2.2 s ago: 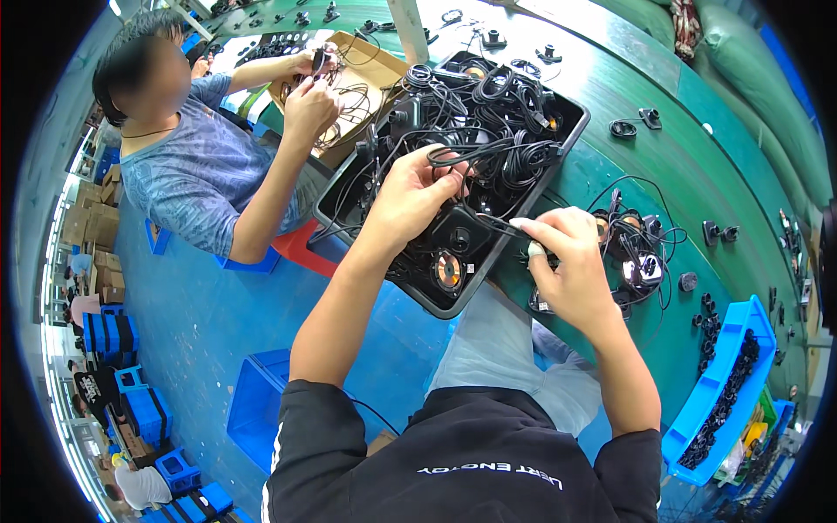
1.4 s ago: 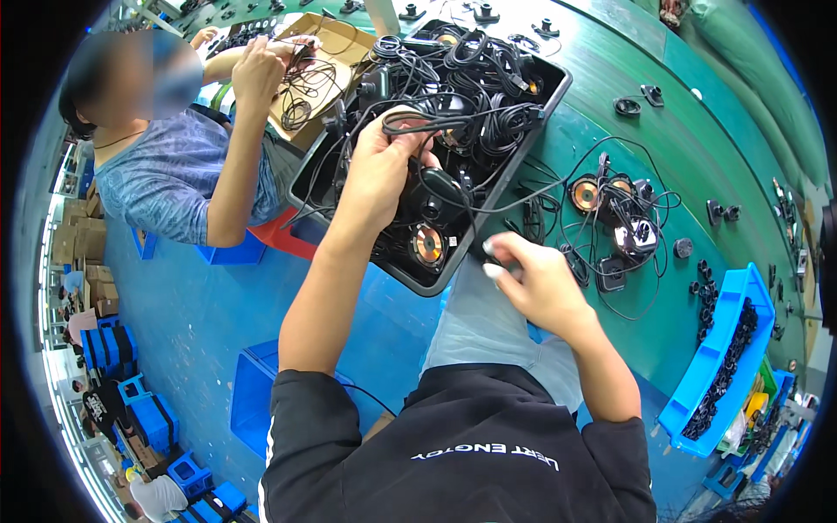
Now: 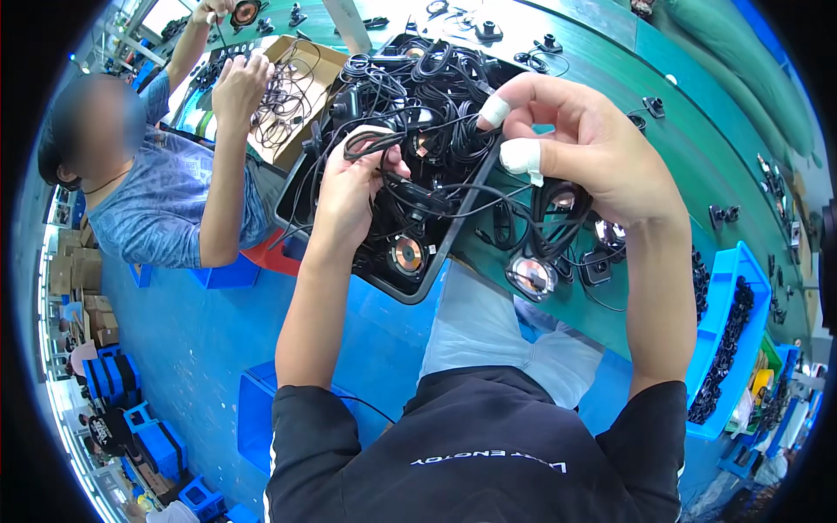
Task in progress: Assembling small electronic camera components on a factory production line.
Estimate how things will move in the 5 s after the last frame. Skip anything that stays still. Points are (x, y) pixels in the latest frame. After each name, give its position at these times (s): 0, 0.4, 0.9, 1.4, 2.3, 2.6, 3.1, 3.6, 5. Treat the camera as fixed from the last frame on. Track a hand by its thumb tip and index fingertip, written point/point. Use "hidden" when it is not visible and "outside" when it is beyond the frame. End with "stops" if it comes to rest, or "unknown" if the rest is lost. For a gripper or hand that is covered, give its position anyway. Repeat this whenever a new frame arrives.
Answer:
square black module with copper coil and cable: (531, 275) (590, 286) (590, 286) (590, 286) (590, 286) (590, 286) (590, 286) (590, 286) (620, 306)
looped black cable bundle: (379, 141) (401, 148) (400, 144) (372, 154) (360, 162) (361, 143) (365, 130) (341, 136) hidden
tangled bunch of black modules and cables: (582, 220) (591, 211) (605, 206) (605, 220) (610, 205) stops
left hand: (379, 147)/(391, 138) (400, 155)/(409, 143) (402, 160)/(406, 147) (382, 168)/(381, 150) (374, 150)/(379, 142) (382, 154)/(386, 144) (374, 153)/(382, 153) (310, 145)/(313, 138) (585, 273)/(622, 252)
right hand: (512, 148)/(490, 130) (545, 149)/(540, 126) (462, 184)/(453, 164) (613, 202)/(606, 183) (551, 178)/(536, 166) (642, 104)/(638, 78) (687, 115)/(680, 91) (616, 168)/(607, 157) (610, 315)/(619, 303)

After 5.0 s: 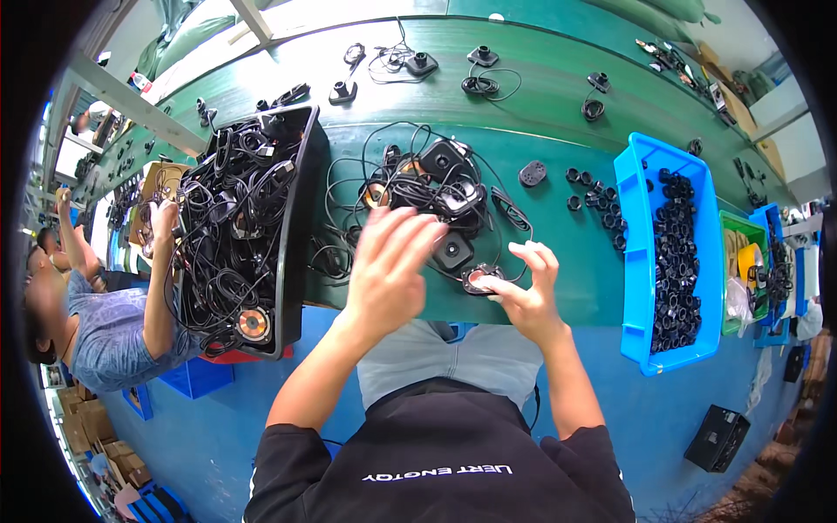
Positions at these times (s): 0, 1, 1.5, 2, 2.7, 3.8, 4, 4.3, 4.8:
square black module with copper coil and cable: (480, 278) (485, 301) (362, 313) (221, 380) (114, 427) (343, 313) (332, 337) (377, 363) (343, 395)
left hand: (419, 265)/(441, 226) (434, 324)/(452, 286) (373, 350)/(357, 305) unknown
right hand: (489, 289)/(485, 274) (492, 320)/(498, 300) (494, 263)/(489, 246) (484, 254)/(487, 212) (401, 137)/(384, 132) (459, 169)/(437, 158) (418, 163)/(404, 157) (324, 206)/(325, 209) (411, 238)/(396, 231)

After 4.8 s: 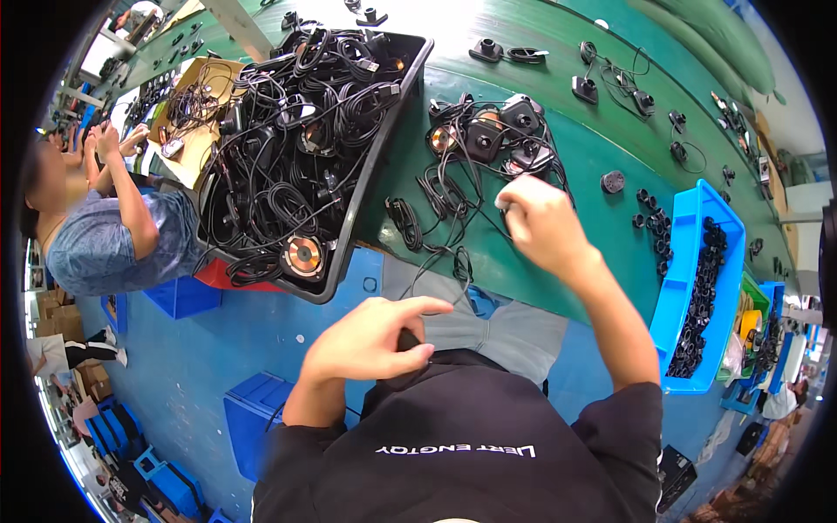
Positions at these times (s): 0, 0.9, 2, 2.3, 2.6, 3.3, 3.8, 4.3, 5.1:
square black module with copper coil and cable: (407, 356) (485, 297) (345, 355) (319, 264) (211, 270) (422, 357) (530, 297) (474, 255) (504, 258)
tangled bunch of black modules and cables: (500, 137) (500, 137) (500, 137) (500, 137) (500, 137) (500, 137) (500, 137) (491, 130) (461, 133)
square black module with cable: (522, 216) (522, 216) (522, 216) (522, 216) (522, 216) (522, 216) (522, 216) (475, 199) (476, 201)
left hand: (418, 348)/(439, 311) (490, 287)/(496, 258) (338, 338)/(337, 306) (291, 203)/(325, 164) (193, 240)/(200, 212) (423, 319)/(437, 305) (527, 268)/(536, 267) (475, 235)/(482, 223) (497, 255)/(503, 222)
right hand: (509, 207)/(497, 196) (610, 195)/(595, 184) (475, 289)/(469, 279) (412, 323)/(397, 314) (438, 393)/(421, 394) (579, 348)/(571, 331) (621, 266)/(616, 256) (484, 186)/(512, 154) (635, 278)/(642, 258)

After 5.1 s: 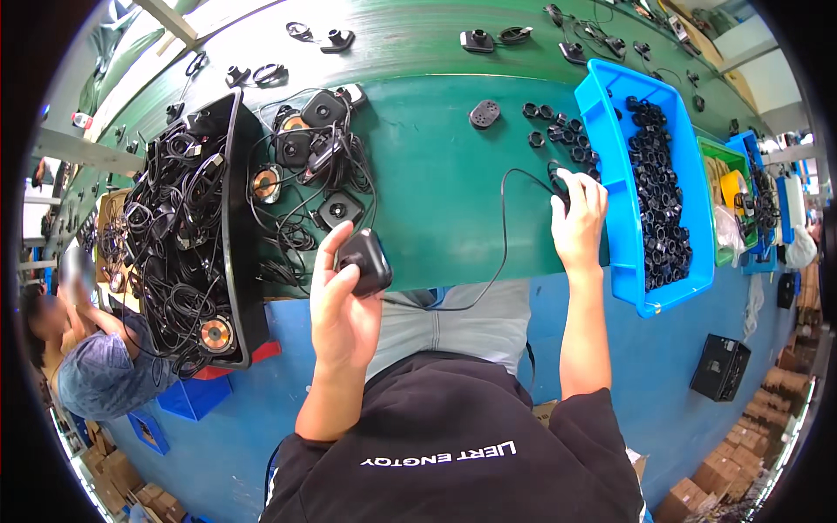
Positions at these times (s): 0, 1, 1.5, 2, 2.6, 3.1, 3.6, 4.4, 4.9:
square black module with copper coil and cable: (365, 261) (407, 273) (406, 314) (406, 322) (410, 334) (418, 339) (413, 335) (407, 342) (413, 345)
left hand: (347, 265)/(353, 225) (423, 297)/(391, 243) (433, 337)/(422, 289) (432, 341)/(421, 297) (435, 342)/(424, 303) (439, 348)/(436, 313) (436, 351)/(427, 310) (433, 357)/(421, 320) (434, 362)/(424, 324)
right hand: (567, 204)/(563, 178) (448, 313)/(442, 297) (459, 327)/(458, 320) (454, 339)/(453, 331) (448, 349)/(456, 349) (453, 349)/(459, 355) (452, 358)/(467, 364) (443, 357)/(454, 361) (452, 358)/(458, 353)

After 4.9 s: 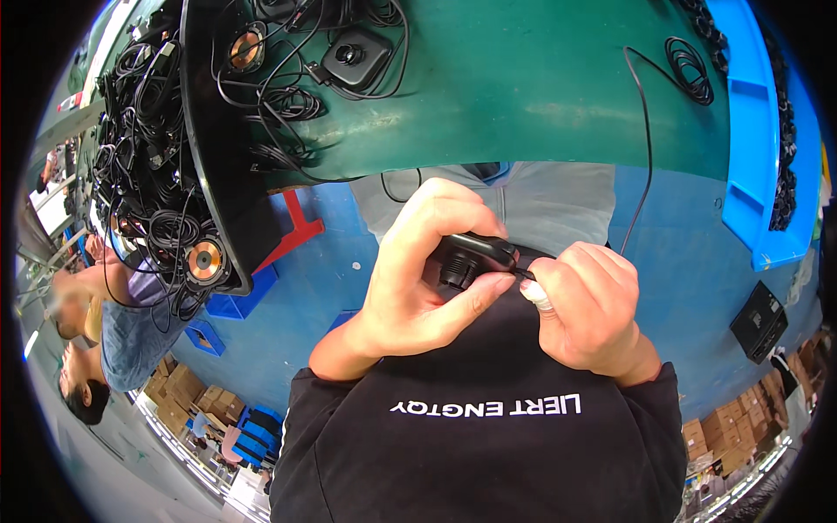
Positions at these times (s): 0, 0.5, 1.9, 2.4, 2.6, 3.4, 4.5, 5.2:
square black module with copper coil and cable: (472, 260) (471, 264) (495, 252) (488, 252) (485, 252) (471, 252) (442, 163) (471, 164)
black plastic ring nut: hidden hidden hidden hidden hidden hidden (606, 37) (497, 169)
left hand: (501, 283)/(492, 229) (504, 286)/(497, 233) (518, 277)/(504, 214) (506, 157)/(504, 156) (498, 139)/(498, 109) (482, 267)/(481, 234) (374, 159)/(426, 99) (448, 197)/(478, 92)
right hand: (527, 278)/(538, 271) (529, 279)/(537, 281) (533, 273)/(536, 274) (526, 195)/(521, 176) (492, 175)/(481, 152) (514, 289)/(526, 297) (615, 60)/(598, 9) (496, 190)/(463, 160)

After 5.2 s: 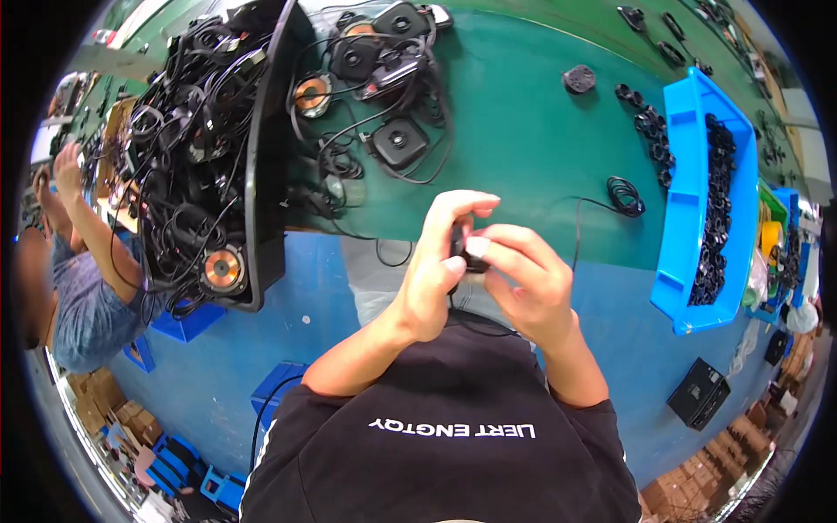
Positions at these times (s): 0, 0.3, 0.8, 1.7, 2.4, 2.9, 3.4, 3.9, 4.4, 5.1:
square black module with copper coil and cable: (463, 247) (439, 245) (463, 252) (458, 253) (493, 204) (502, 185) (512, 193) stops
black plastic ring nut: (479, 254) (455, 253) (481, 255) (476, 262) (502, 199) (504, 182) (516, 193) stops
left hand: (465, 267)/(487, 198) (451, 263)/(477, 197) (467, 264)/(493, 204) (475, 277)/(502, 203) (473, 133)/(485, 106) (495, 186)/(513, 161) (497, 200)/(521, 157) (513, 335)/(612, 269) (536, 272)/(556, 241) (475, 255)/(489, 244)
right hand: (484, 268)/(472, 244) (472, 281)/(466, 248) (476, 285)/(481, 251) (491, 275)/(491, 272) (636, 231)/(656, 211) (620, 209)/(638, 189) (605, 269)/(631, 231) (592, 331)/(623, 260) (562, 262)/(570, 253) (619, 205)/(620, 198)

